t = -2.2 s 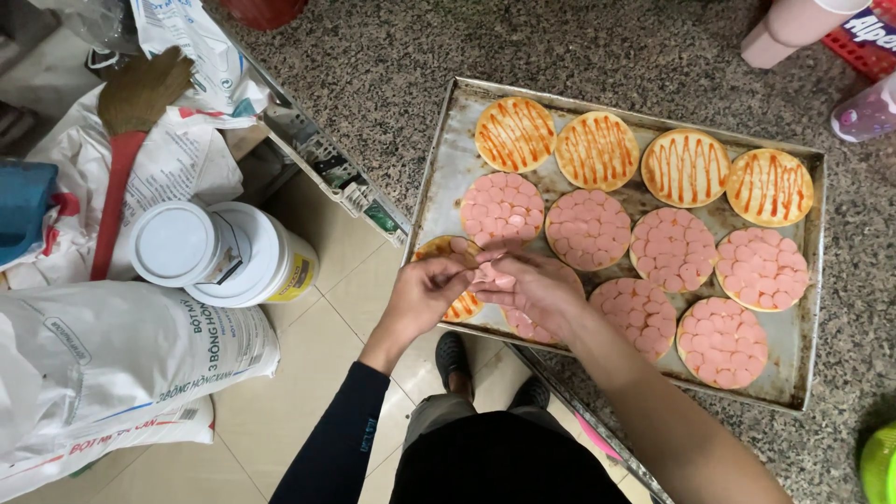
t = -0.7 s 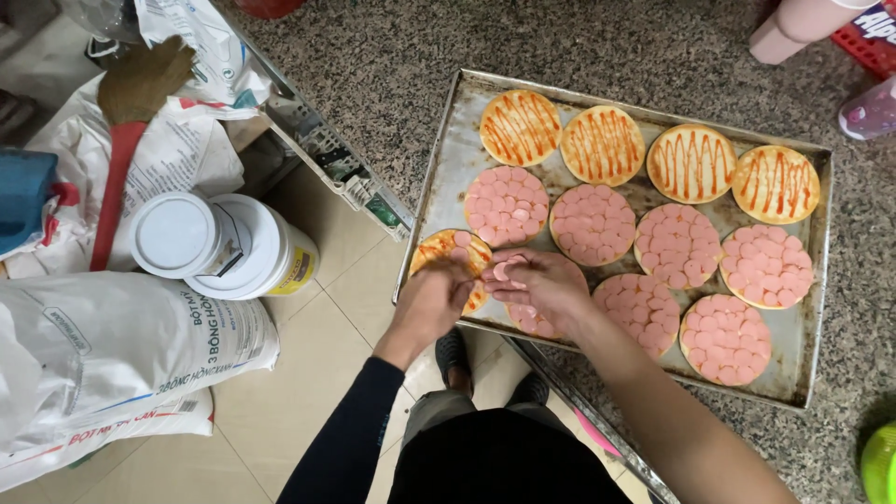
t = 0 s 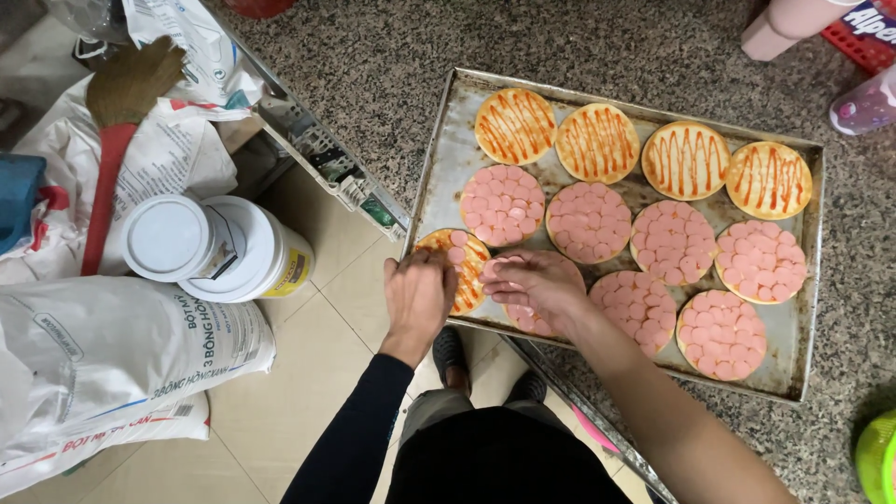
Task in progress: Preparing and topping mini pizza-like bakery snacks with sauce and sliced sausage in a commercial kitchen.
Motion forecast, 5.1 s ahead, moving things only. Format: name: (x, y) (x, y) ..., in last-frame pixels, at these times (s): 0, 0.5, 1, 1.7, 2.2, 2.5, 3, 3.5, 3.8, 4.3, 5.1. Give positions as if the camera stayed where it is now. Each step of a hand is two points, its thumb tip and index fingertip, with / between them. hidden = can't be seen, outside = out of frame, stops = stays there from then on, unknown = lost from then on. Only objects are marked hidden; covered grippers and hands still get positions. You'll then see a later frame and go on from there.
handful of pink sausage slices: (493, 272) (485, 278) (478, 279) (491, 275) (483, 280) (478, 292) (490, 288) (479, 289) (478, 287) (476, 267) (498, 247)
left hand: (450, 267)/(442, 267) (471, 273)/(466, 259) (468, 280)/(464, 270) (449, 286)/(440, 292) (451, 281)/(442, 287) (460, 293)/(459, 279) (445, 307)/(440, 305) (448, 296)/(448, 292) (460, 289)/(464, 268) (455, 274)/(459, 254) (447, 218)/(434, 230)
right hand: (498, 265)/(491, 266) (493, 267)/(481, 270) (488, 270)/(475, 271) (495, 272)/(488, 266) (496, 269)/(487, 271) (483, 282)/(473, 281) (490, 277)/(479, 272) (482, 282)/(474, 281) (486, 273)/(470, 279) (475, 255)/(468, 254) (501, 238)/(492, 234)

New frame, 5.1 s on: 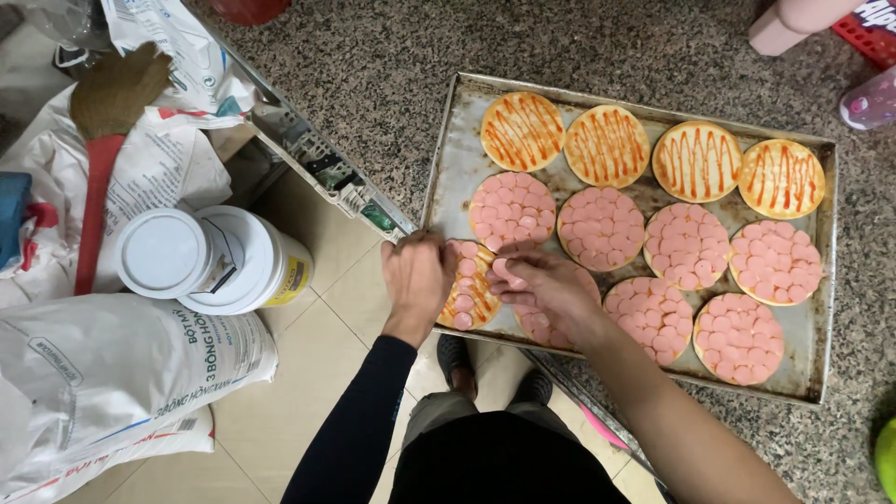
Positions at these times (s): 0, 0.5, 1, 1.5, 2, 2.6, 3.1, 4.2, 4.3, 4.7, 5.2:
handful of pink sausage slices: (505, 272) (491, 265) (475, 274) (485, 265) (482, 266) (469, 269) (459, 273) (472, 264) (470, 265) stops
left hand: (453, 244)/(440, 255) (468, 249)/(464, 247) (455, 267)/(459, 257) (421, 259)/(417, 264) (429, 256)/(421, 260) (454, 265)/(453, 265) (440, 272)/(436, 271) (404, 273)/(401, 277) (408, 274)/(405, 280) (421, 268)/(413, 276) (424, 269)/(425, 264)
right hand: (509, 262)/(499, 257) (500, 258)/(488, 246) (482, 256)/(474, 253) (492, 257)/(484, 248) (491, 260)/(485, 249) (475, 263)/(464, 258) (470, 267)/(459, 264) (485, 251)/(469, 255) (483, 254)/(470, 253) (482, 260)/(478, 255) (482, 270)/(474, 264)

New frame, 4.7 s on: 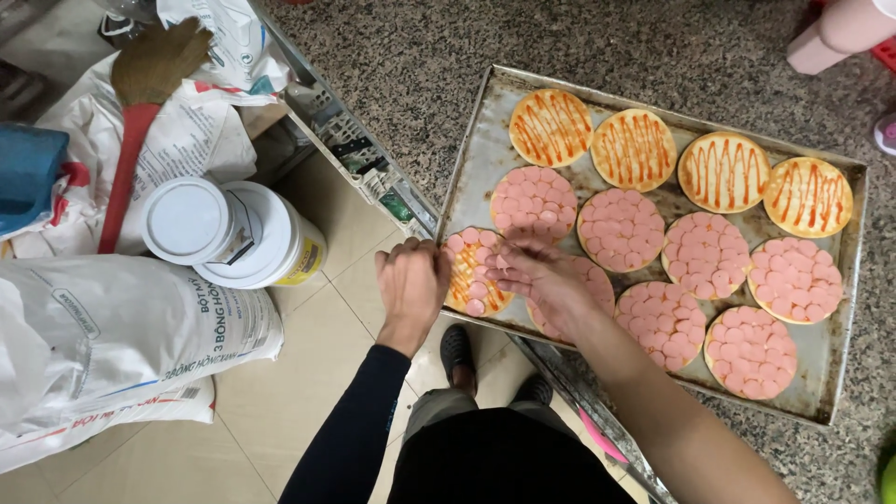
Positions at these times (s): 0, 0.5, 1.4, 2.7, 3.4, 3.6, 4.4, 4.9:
left hand: (445, 253)/(436, 260) (450, 252)/(451, 248) (419, 256)/(415, 262) (469, 278)/(466, 272) (436, 283)/(433, 285) (435, 277)/(429, 277) (434, 273)/(429, 275) (448, 289)/(441, 288)
right hand: (507, 250)/(502, 245) (505, 260)/(497, 254) (498, 253)/(485, 256) (487, 259)/(478, 260) (501, 255)/(494, 257) (502, 256)/(494, 257) (491, 269)/(478, 265) (498, 267)/(483, 269)

